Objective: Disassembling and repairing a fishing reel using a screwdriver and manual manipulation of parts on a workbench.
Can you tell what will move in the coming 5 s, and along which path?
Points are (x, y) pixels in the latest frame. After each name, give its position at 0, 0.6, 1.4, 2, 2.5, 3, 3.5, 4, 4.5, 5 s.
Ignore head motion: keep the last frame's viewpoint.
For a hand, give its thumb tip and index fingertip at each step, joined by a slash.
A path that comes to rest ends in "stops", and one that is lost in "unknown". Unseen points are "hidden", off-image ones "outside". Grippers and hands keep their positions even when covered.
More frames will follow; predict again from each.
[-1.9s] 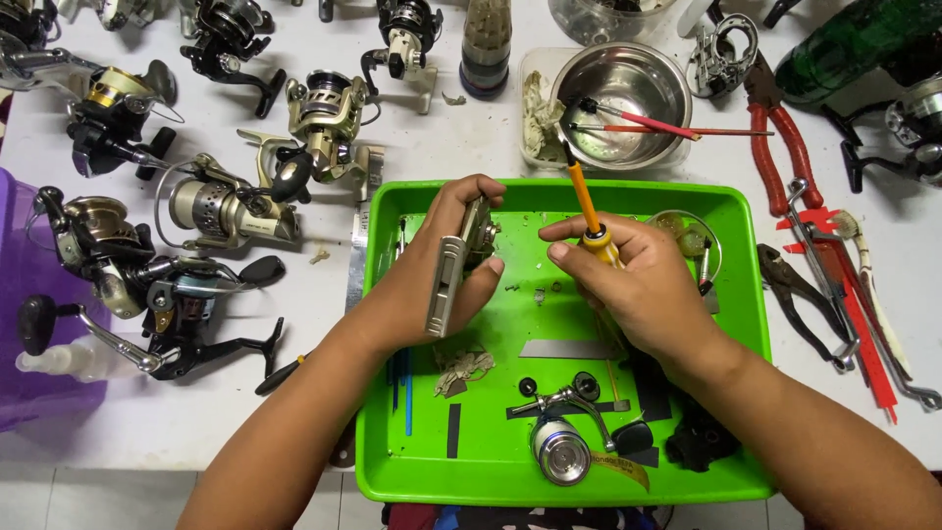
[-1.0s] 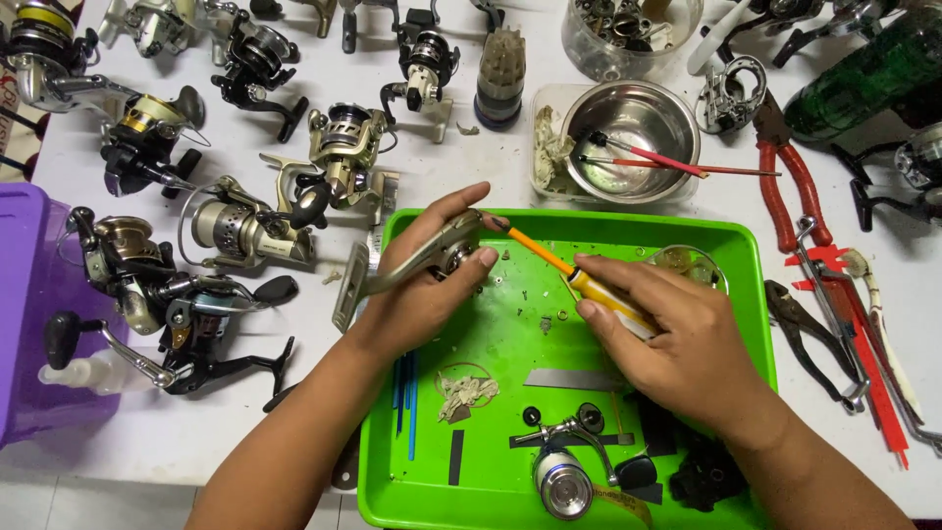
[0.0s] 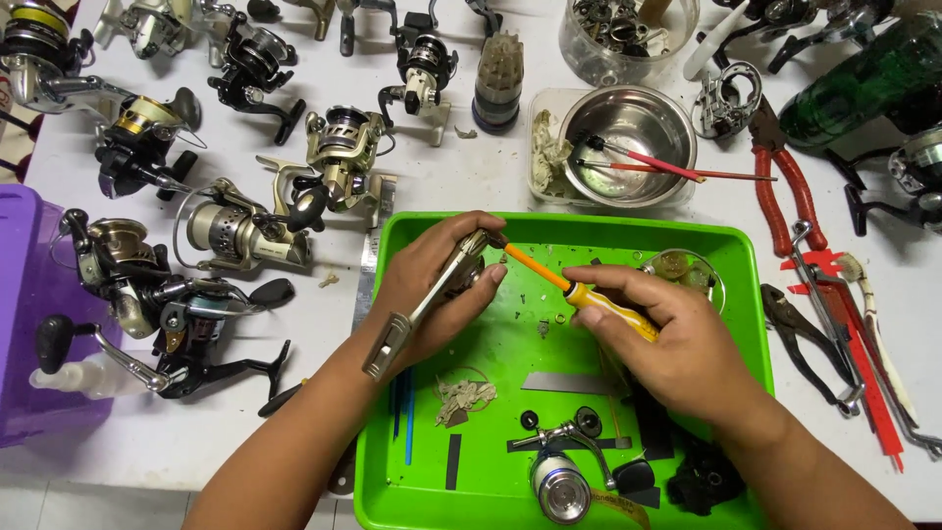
yellow and orange screwdriver: (578, 293) (577, 288) (583, 281) (578, 280) stops
right hand: (586, 312)/(566, 277) (579, 300)/(578, 277) (585, 295)/(578, 270) (578, 307)/(587, 263) (575, 314)/(577, 258) (595, 301)/(587, 244) (585, 300)/(573, 264) (582, 303)/(574, 261) (588, 297)/(577, 262) (582, 303)/(581, 257)

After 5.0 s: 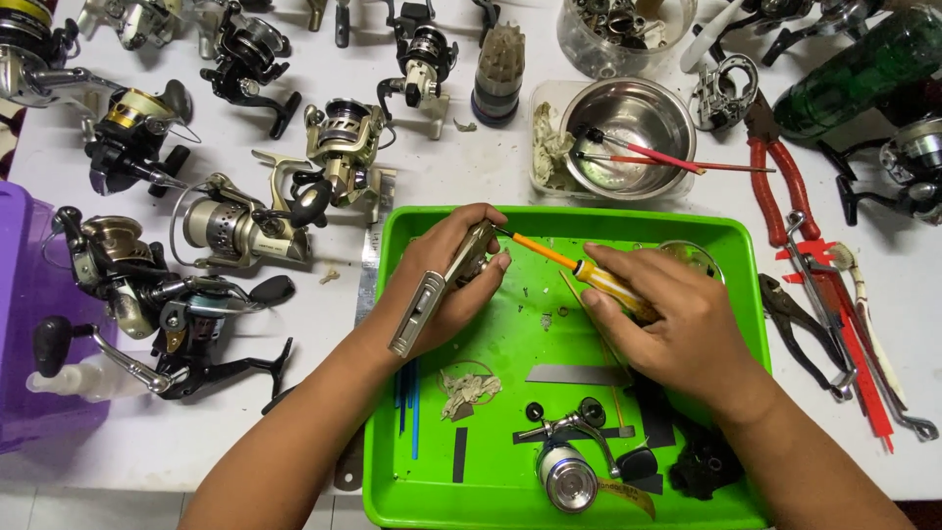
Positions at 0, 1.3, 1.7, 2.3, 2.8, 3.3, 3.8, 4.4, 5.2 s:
yellow and orange screwdriver: (583, 271) (588, 269) (589, 270) (605, 282) (611, 323) (634, 318) (577, 302) (567, 300) (563, 299)
silver fishing reel body: (464, 259) (466, 260) (467, 263) (476, 278) (491, 297) (463, 265) (442, 242) (448, 242) (451, 245)
left hand: (503, 262)/(503, 225) (507, 256)/(505, 214) (507, 260)/(507, 218) (510, 281)/(517, 240) (527, 300)/(538, 263) (511, 276)/(514, 234) (465, 227)/(485, 203) (470, 233)/(488, 206) (484, 239)/(496, 209)
right hand: (588, 297)/(587, 251) (594, 286)/(585, 247) (595, 291)/(583, 250) (611, 296)/(599, 261) (603, 351)/(606, 310) (631, 340)/(621, 301) (588, 334)/(570, 281) (575, 330)/(562, 285) (573, 320)/(559, 281)

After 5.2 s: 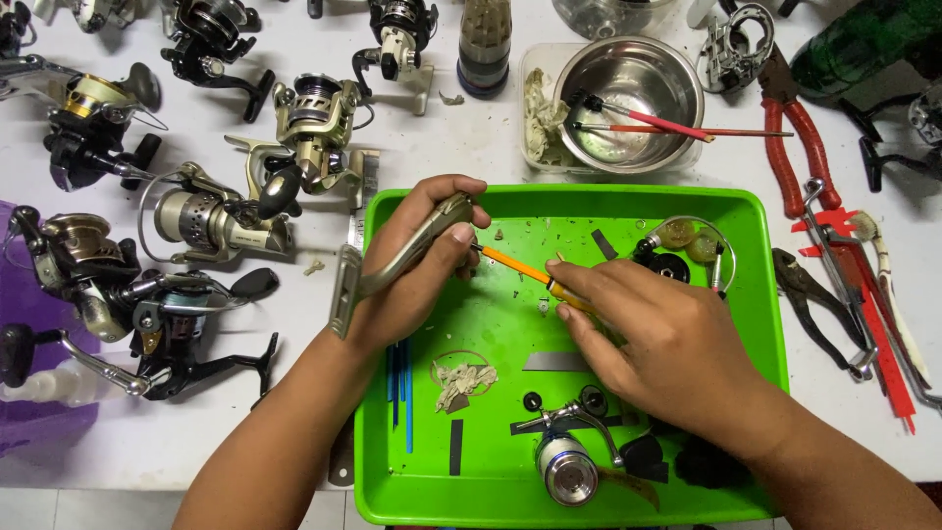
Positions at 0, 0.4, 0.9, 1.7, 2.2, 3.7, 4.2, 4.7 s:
left hand: (467, 225)/(481, 191) (477, 233)/(487, 195) (471, 224)/(481, 189) (476, 236)/(489, 200) (475, 241)/(488, 202) (481, 244)/(490, 197) (476, 230)/(488, 196) (476, 226)/(485, 202)
right hand: (568, 309)/(552, 268) (564, 294)/(548, 273) (568, 298)/(552, 271) (566, 309)/(554, 272) (572, 307)/(557, 270) (570, 291)/(568, 276) (573, 284)/(571, 280) (574, 294)/(564, 273)

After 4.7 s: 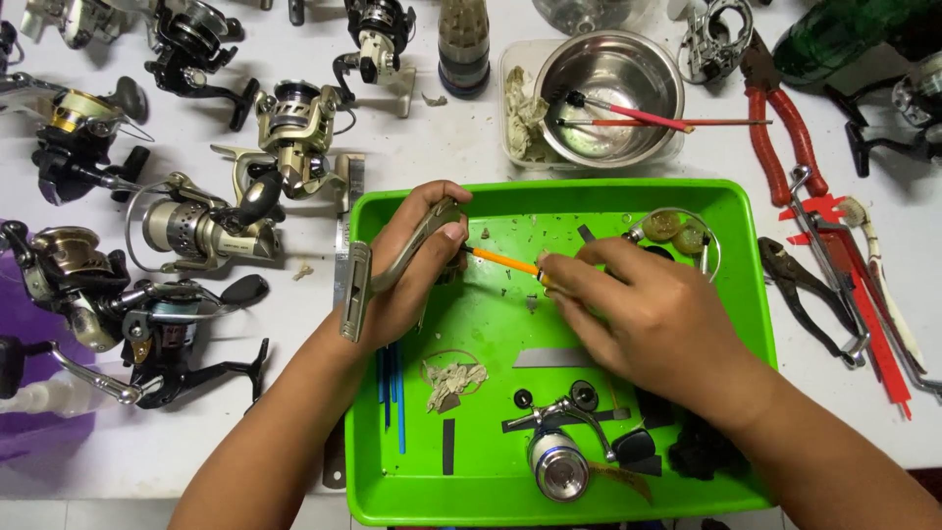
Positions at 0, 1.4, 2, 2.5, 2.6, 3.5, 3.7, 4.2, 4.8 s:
yellow and orange screwdriver: (545, 274) (540, 278) (542, 276) (544, 273) (543, 274) (546, 272) (547, 277) (554, 274) (595, 311)
right hand: (556, 288)/(545, 267) (565, 301)/(557, 245) (574, 295)/(555, 244) (568, 303)/(560, 242) (570, 304)/(559, 247) (573, 298)/(556, 257) (572, 301)/(553, 259) (577, 295)/(564, 262) (623, 329)/(611, 302)

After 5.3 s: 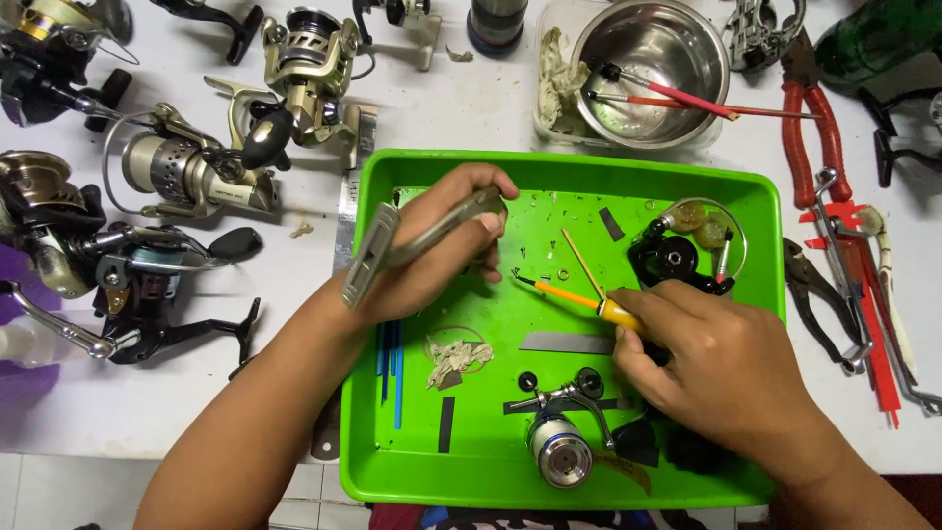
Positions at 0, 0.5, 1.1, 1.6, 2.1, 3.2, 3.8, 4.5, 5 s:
yellow and orange screwdriver: (608, 311) (612, 306) (611, 313) (726, 320) (873, 343) (807, 306) stops
silver fishing reel body: (447, 225) (467, 241) (465, 244) (460, 229) (449, 211) (478, 205) (538, 203) (538, 234) (533, 258)
reel side cover plate: hidden hidden hidden hidden hidden (501, 214) (561, 213) (562, 234) hidden
left hand: (497, 219)/(513, 202) (507, 244)/(528, 225) (509, 244)/(529, 230) (506, 230)/(524, 212) (489, 208)/(506, 184) (482, 214)/(515, 164) (544, 229)/(570, 177) (552, 261)/(559, 214) (550, 291)/(565, 234)
right hand: (628, 327)/(613, 298) (631, 323)/(614, 297) (630, 331)/(616, 299) (738, 343)/(727, 307) (846, 364)/(887, 327) (570, 256)/(560, 203) (580, 235)/(596, 193) (581, 239)/(606, 209) (580, 247)/(597, 224)

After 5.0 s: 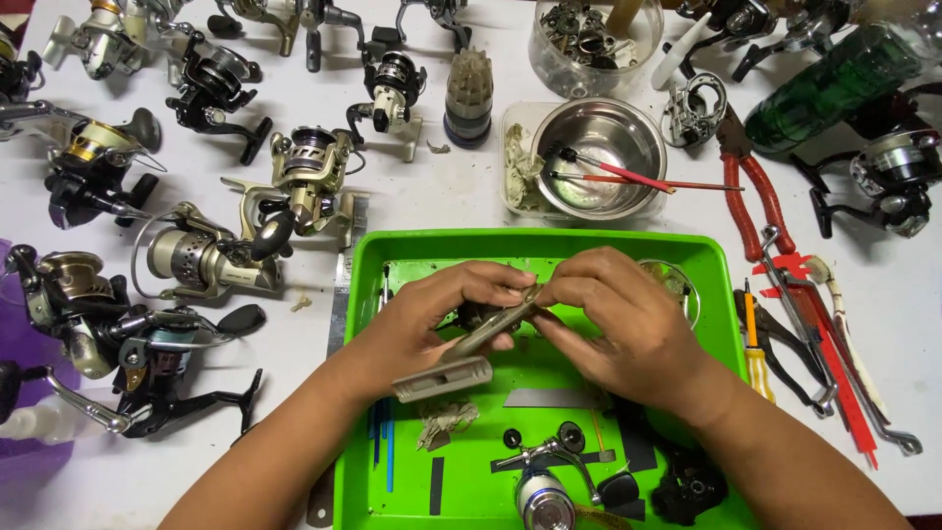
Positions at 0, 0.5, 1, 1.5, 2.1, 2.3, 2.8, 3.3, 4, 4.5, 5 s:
silver fishing reel body: (492, 325) (493, 334) (490, 332) (491, 327) (491, 309) (482, 296) (492, 309) (495, 317) (491, 312) (489, 297) (488, 299)
reel side cover plate: hidden hidden hidden hidden (515, 312) (501, 311) (506, 322) (508, 331) (506, 326) (562, 280) (558, 275)
left hand: (509, 354)/(516, 304) (513, 361)/(519, 316) (512, 357)/(518, 312) (511, 355)/(516, 311) (501, 327)/(520, 291) (484, 295)/(507, 272) (484, 321)/(508, 248) (482, 345)/(506, 250) (479, 337)/(501, 246) (471, 324)/(498, 237) (470, 322)/(499, 237)
right hand: (532, 314)/(543, 294) (533, 321)/(545, 307) (535, 326)/(541, 313) (530, 323)/(538, 310) (530, 323)/(532, 300) (515, 333)/(508, 287) (511, 342)/(498, 293) (510, 353)/(497, 312) (511, 353)/(505, 316) (567, 315)/(548, 248) (578, 297)/(544, 242)

